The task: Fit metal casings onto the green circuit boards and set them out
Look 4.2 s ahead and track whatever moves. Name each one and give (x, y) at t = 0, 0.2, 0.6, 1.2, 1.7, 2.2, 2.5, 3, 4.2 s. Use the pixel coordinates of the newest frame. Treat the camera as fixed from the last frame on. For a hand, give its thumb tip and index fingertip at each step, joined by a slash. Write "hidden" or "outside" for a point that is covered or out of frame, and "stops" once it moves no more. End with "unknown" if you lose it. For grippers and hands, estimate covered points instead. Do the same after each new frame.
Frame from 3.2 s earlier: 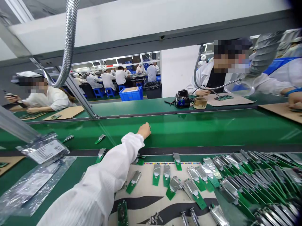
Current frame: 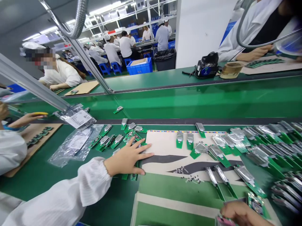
green circuit board with metal casing: hidden hidden (229, 179) (206, 170) outside hidden hidden hidden hidden
green circuit board with metal casing: (190, 140) (190, 140) (190, 140) (190, 140) (190, 140) (190, 140) (190, 140) (190, 140) (193, 149)
green circuit board with metal casing: (199, 149) (199, 149) (199, 149) hidden hidden (198, 145) (190, 141) (197, 149) hidden
green circuit board with metal casing: (218, 155) (218, 155) (218, 155) (218, 155) (218, 155) (218, 155) (201, 144) hidden hidden
left hand: (145, 175)/(155, 154) (140, 177)/(151, 156) (211, 175)/(213, 163) (200, 148)/(213, 144) (199, 145)/(209, 145) (198, 150)/(205, 141) (198, 146)/(196, 139) (200, 152)/(201, 148) (179, 141)/(187, 134)

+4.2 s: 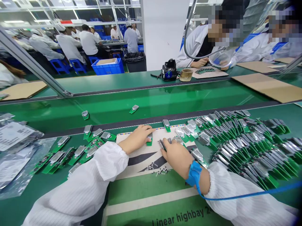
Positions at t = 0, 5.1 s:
left hand: (150, 141)/(157, 133) (50, 155)/(49, 149)
right hand: (163, 150)/(165, 142) (188, 124)/(189, 115)

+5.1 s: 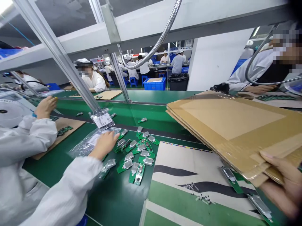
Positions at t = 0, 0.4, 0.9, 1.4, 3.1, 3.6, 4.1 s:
stack of cardboard sheets: (236, 132) (219, 126) (208, 122) (199, 120) (162, 92) (162, 94) (161, 96)
green circuit board with metal casing: (143, 120) (146, 118) (123, 126) hidden hidden hidden hidden
green circuit board with metal casing: hidden hidden hidden hidden hidden (137, 118) (143, 119)
left hand: (120, 136)/(120, 132) (149, 118)/(149, 116) (128, 124)/(128, 122) (169, 118)/(164, 114) (158, 94)/(157, 94) unknown
right hand: (254, 153)/(254, 143) (226, 141)/(228, 135) (215, 137)/(217, 131) (190, 141)/(195, 131) unknown

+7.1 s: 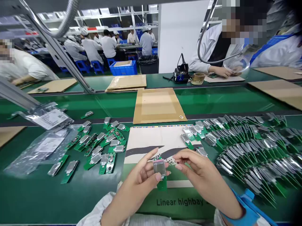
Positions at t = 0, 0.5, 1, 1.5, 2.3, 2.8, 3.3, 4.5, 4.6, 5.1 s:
green circuit board with metal casing: (160, 172) (165, 171) (164, 171) (164, 173) (163, 174) (164, 175) (165, 176) (174, 167) (172, 168) (171, 173)
green circuit board with metal casing: (87, 115) (87, 115) (87, 115) (87, 115) (87, 115) (87, 115) (87, 115) (115, 104) (128, 121) (130, 152)
green circuit board with metal casing: hidden (103, 116) (103, 116) (103, 116) (103, 116) (103, 116) (103, 116) (112, 102) (124, 119) (123, 156)
left hand: (163, 172)/(159, 149) (168, 175)/(168, 161) (170, 176)/(170, 171) (172, 182)/(174, 173) (172, 183)/(170, 181) (174, 186)/(171, 184) (174, 194)/(166, 166) (123, 109)/(120, 109) (129, 127)/(125, 123) (127, 158)/(123, 159)
right hand: (177, 163)/(172, 164) (180, 168)/(177, 175) (184, 170)/(175, 170) (176, 172)/(167, 172) (170, 174)/(169, 168) (171, 173)/(171, 163) (168, 177)/(168, 172) (175, 165)/(173, 163) (173, 167)/(171, 164) (171, 173)/(169, 161)

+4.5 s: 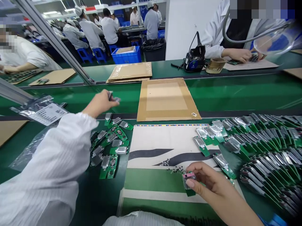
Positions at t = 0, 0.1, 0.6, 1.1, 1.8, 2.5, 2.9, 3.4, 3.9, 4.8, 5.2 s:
green circuit board with metal casing: (189, 183) (187, 184) (187, 194) (188, 201) (186, 191) (179, 131) (180, 135) stops
green circuit board with metal casing: (114, 99) (130, 121) (134, 157) (135, 161) (135, 161) (136, 158) (136, 156) (151, 172) (190, 216) outside outside
green circuit board with metal casing: (109, 96) (125, 118) (124, 162) (121, 172) stops
left hand: (124, 104)/(122, 104) (132, 125)/(127, 120) (130, 162)/(126, 161) (180, 212)/(180, 203) (179, 192)/(177, 200) (157, 145)/(158, 143) (132, 159)/(139, 148) unknown
right hand: (189, 178)/(186, 174) (187, 181)/(184, 177) (185, 191)/(181, 171) (184, 197)/(179, 186) (186, 200)/(181, 186) (175, 133)/(178, 128) (168, 156)/(170, 157) (179, 154)/(171, 153) (210, 187)/(206, 180) (211, 218)/(206, 225) (207, 221)/(201, 225)

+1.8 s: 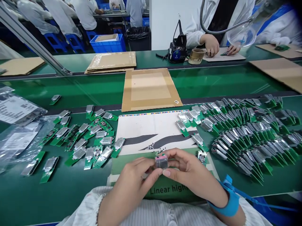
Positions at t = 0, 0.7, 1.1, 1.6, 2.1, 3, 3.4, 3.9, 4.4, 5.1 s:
green circuit board with metal casing: (161, 163) (161, 118) (162, 121) stops
green circuit board with metal casing: (118, 146) (119, 144) (119, 143) (130, 152) (156, 174) (158, 188) stops
left hand: (158, 167)/(157, 175) (141, 133)/(143, 131) (117, 148)/(124, 138) unknown
right hand: (163, 171)/(160, 162) (158, 121)/(161, 116) (153, 142)/(154, 143) (161, 139)/(154, 138) (181, 157)/(178, 151) (178, 177)/(173, 181) (174, 178)/(169, 183) (177, 179)/(169, 181) (180, 182)/(168, 184) (178, 175)/(169, 182)

